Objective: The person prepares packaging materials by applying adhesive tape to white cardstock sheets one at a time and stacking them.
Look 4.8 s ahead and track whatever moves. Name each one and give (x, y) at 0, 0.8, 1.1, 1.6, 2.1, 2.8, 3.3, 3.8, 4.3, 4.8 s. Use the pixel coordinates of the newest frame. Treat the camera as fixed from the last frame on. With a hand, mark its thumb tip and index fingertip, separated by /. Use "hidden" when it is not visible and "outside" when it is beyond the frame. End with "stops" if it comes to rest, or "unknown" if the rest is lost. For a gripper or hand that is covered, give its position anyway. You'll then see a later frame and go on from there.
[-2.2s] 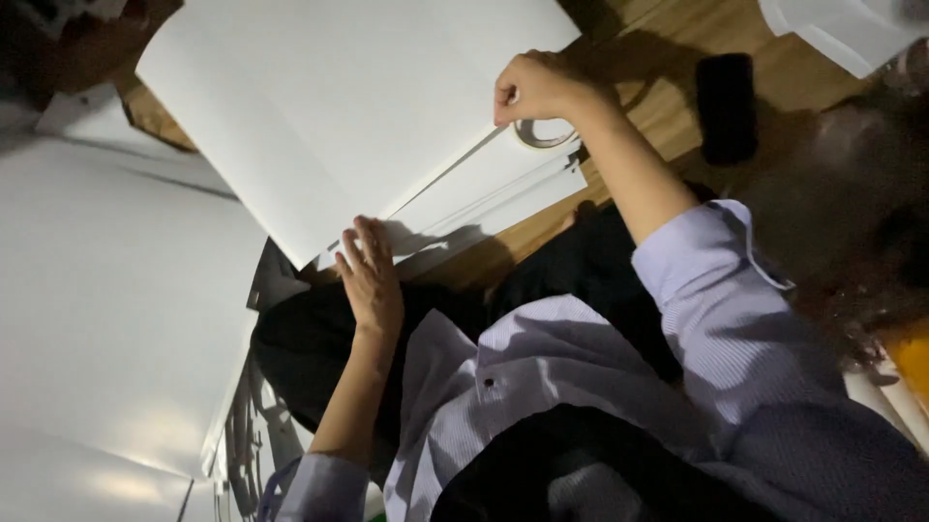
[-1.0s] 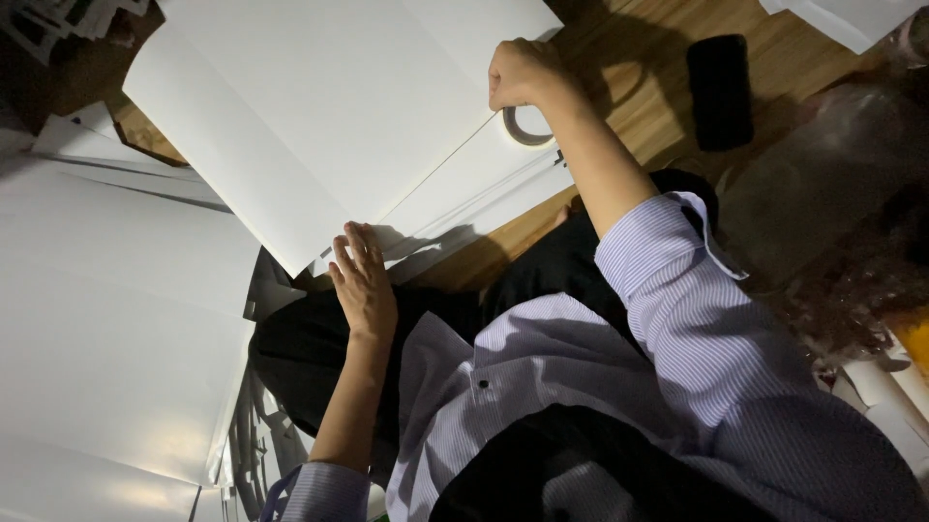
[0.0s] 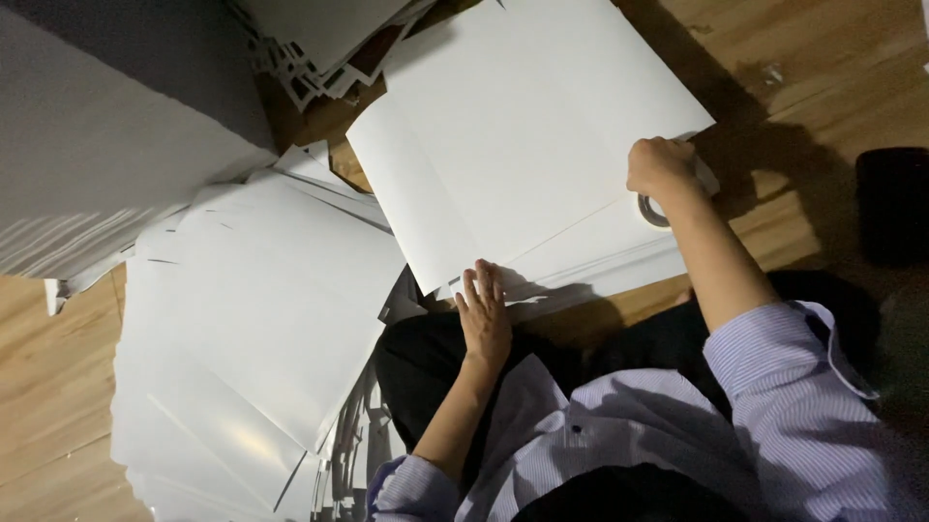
white cardstock sheet: (525, 138) (503, 158) (503, 155) (513, 159) (498, 128) (502, 164) (497, 159) (498, 164) (492, 172) (495, 178)
left hand: (499, 297)/(493, 272) (486, 302)/(488, 266) (487, 303)/(489, 265) (424, 242)/(420, 213) unknown
right hand: (641, 170)/(642, 174) (645, 174)/(637, 177) (645, 173)/(642, 171) (637, 173)/(639, 171) (622, 184)/(635, 174) (631, 182)/(636, 178) (629, 181)/(622, 188) (628, 183)/(627, 182) (626, 190)/(626, 192) (630, 156)/(655, 133)

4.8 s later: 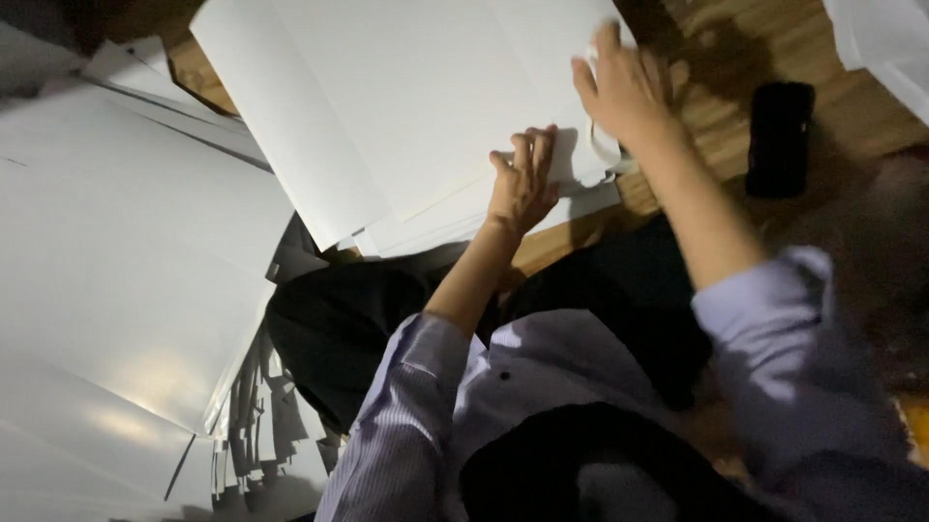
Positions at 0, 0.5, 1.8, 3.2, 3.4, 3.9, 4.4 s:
roll of white tape: (608, 138) (572, 238) (594, 198) (574, 203) (579, 203) (589, 208) (607, 219)
white cardstock sheet: (414, 87) (404, 123) (311, 141) outside outside (3, 385) (60, 352)
white cardstock sheet: hidden hidden (529, 87) (427, 104) (409, 97) (422, 96) (421, 138)
left hand: (553, 185)/(547, 127) (331, 231)/(292, 231) (296, 229)/(277, 226) (227, 347)/(150, 352) (235, 341)/(194, 315) (192, 372)/(173, 334) (186, 349)/(137, 345)
right hand: (572, 65)/(600, 37) (514, 195)/(536, 144) (596, 128)/(631, 96) (568, 141)/(584, 111) (573, 143)/(579, 122) (580, 154)/(589, 134) (609, 152)/(621, 140)

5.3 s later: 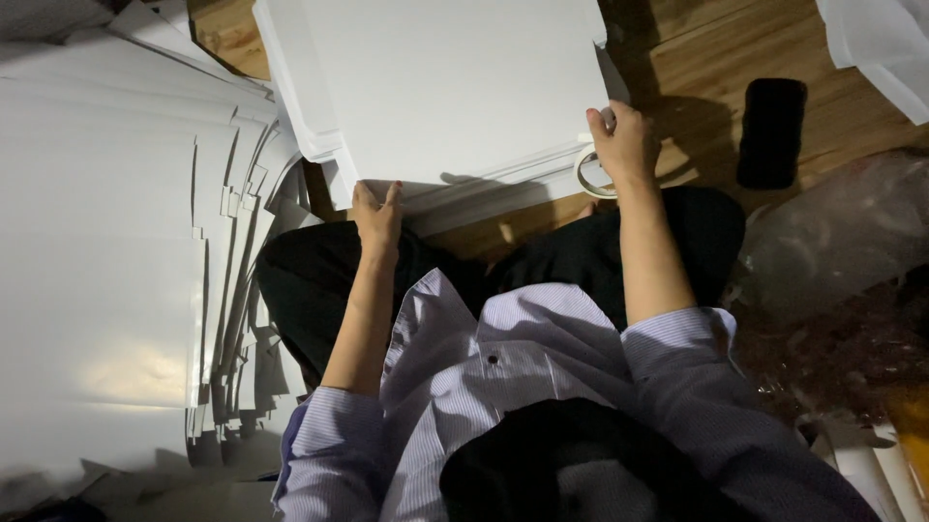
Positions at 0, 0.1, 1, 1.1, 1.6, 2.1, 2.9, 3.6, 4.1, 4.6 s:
roll of white tape: (599, 171) (598, 172) (471, 220) (449, 216) (436, 222) (433, 221) (435, 220) (444, 215) (540, 175) (676, 128)
left hand: (396, 184)/(363, 179) (404, 186)/(365, 182) (425, 243)/(381, 200) (425, 253)/(386, 216) (443, 263)/(421, 235) (441, 261)/(420, 233) (444, 262)/(422, 231) (432, 248)/(404, 204) (430, 244)/(404, 194) (418, 244)/(393, 193)
right hand: (586, 112)/(603, 120) (587, 110)/(602, 123) (454, 194)/(456, 190) (430, 205)/(432, 199) (417, 202)/(420, 197) (417, 197)/(421, 196) (419, 199)/(423, 199) (421, 199)/(425, 198) (507, 169)/(513, 163) (646, 116)/(647, 117)

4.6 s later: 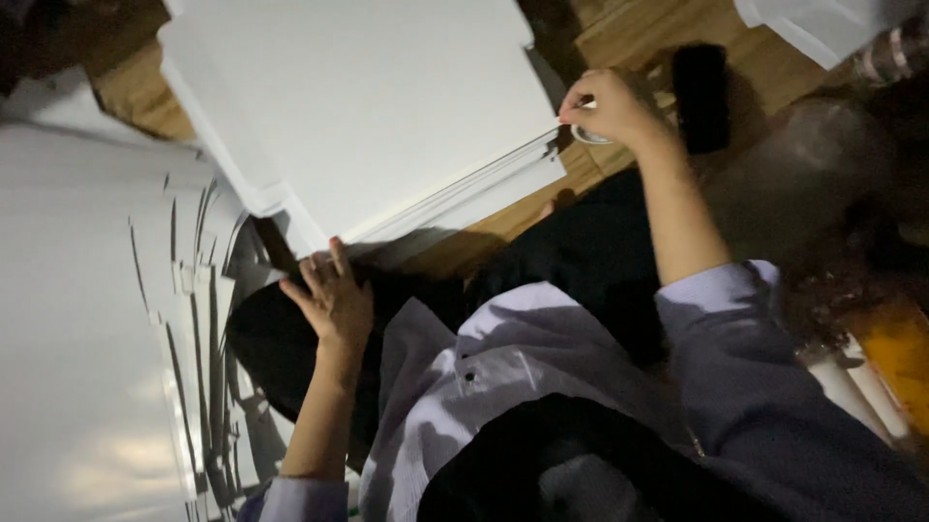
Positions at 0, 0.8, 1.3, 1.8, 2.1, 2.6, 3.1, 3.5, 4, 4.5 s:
roll of white tape: (594, 125) (587, 138) (585, 142) (582, 145) (583, 144) (583, 144) (576, 152) (574, 161) (562, 160) (579, 161)
left hand: (371, 283)/(333, 240) (366, 288)/(328, 241) (363, 292)/(329, 242) (363, 291)/(327, 242) (365, 290)/(327, 243) (364, 289)/(327, 242) (359, 279)/(304, 246) (478, 233)/(442, 180) (457, 219)/(406, 180) (522, 208)/(523, 149)
right hand: (563, 118)/(564, 119) (552, 114)/(554, 115) (554, 112)/(554, 116) (553, 114)/(552, 117) (553, 113)/(552, 117) (553, 113)/(550, 117) (545, 122)/(547, 124) (544, 133)/(546, 134) (532, 138)/(532, 140) (534, 145)/(533, 147)

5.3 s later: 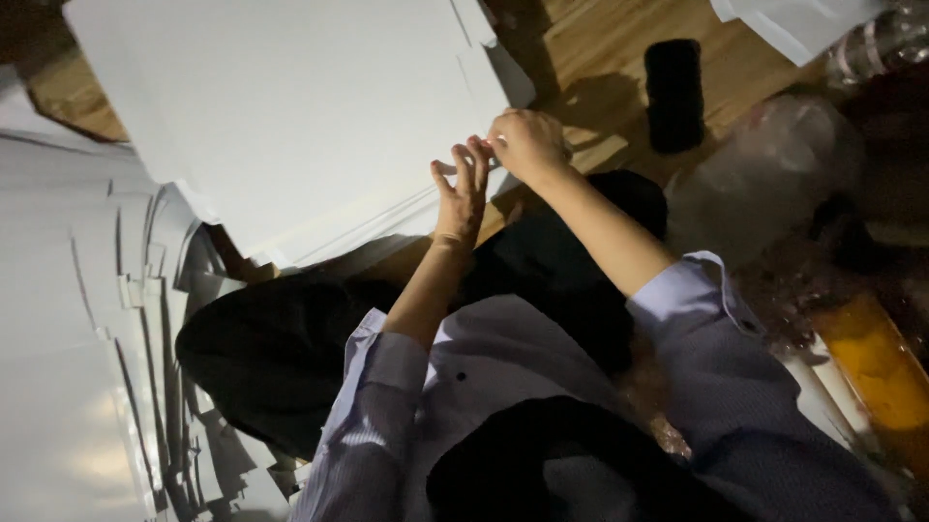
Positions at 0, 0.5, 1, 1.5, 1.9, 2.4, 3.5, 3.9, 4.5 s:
roll of white tape: (540, 154) (550, 151) (545, 160) (546, 173) (537, 174) (516, 178) (598, 301) (619, 489) (404, 229)
white cardstock sheet: (287, 109) (287, 109) (287, 109) (287, 109) (287, 109) (303, 138) (268, 82) (307, 113) (357, 129)
left hand: (468, 178)/(478, 144) (475, 181)/(482, 144) (475, 181)/(484, 140) (471, 175)/(488, 145) (462, 172)/(482, 142) (251, 220)/(212, 241) (219, 195)/(159, 170) (219, 207)/(158, 180) (297, 224)/(255, 201)
right hand: (493, 142)/(494, 145) (490, 146)/(488, 143) (501, 146)/(503, 146) (508, 162)/(509, 159) (531, 114)/(544, 90) (481, 170)/(472, 117) (560, 238)/(562, 287) outside (369, 213)/(384, 212)

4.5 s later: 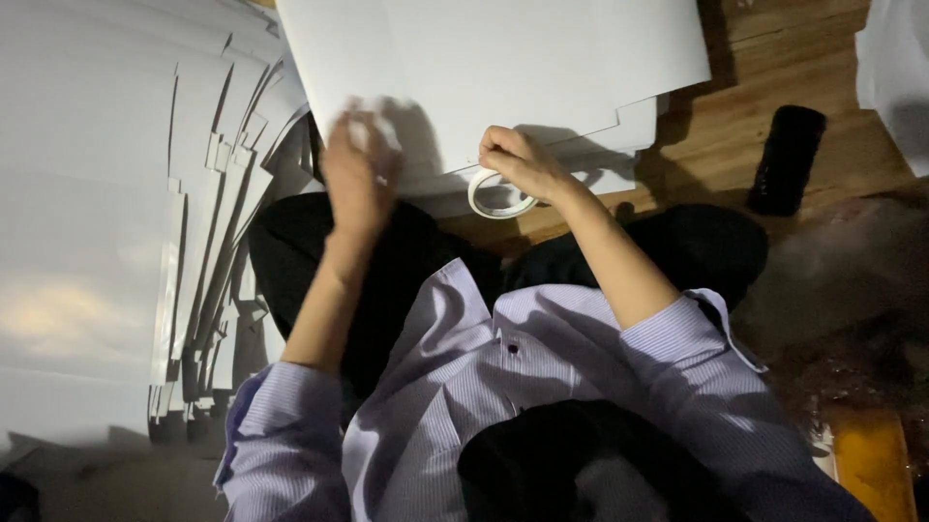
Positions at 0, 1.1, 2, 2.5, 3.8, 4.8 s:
roll of white tape: (502, 190) (497, 194) (490, 184) (495, 181) (641, 137) (672, 146)
left hand: (389, 150)/(367, 111) (452, 187)/(404, 122) outside (432, 173)/(412, 127) (455, 167)/(412, 78) (462, 167)/(420, 82)
right hand: (477, 162)/(488, 167) (464, 169)/(474, 175) (459, 166)/(472, 172) (470, 160)/(477, 169) (596, 127)/(606, 127) (640, 112)/(643, 110)

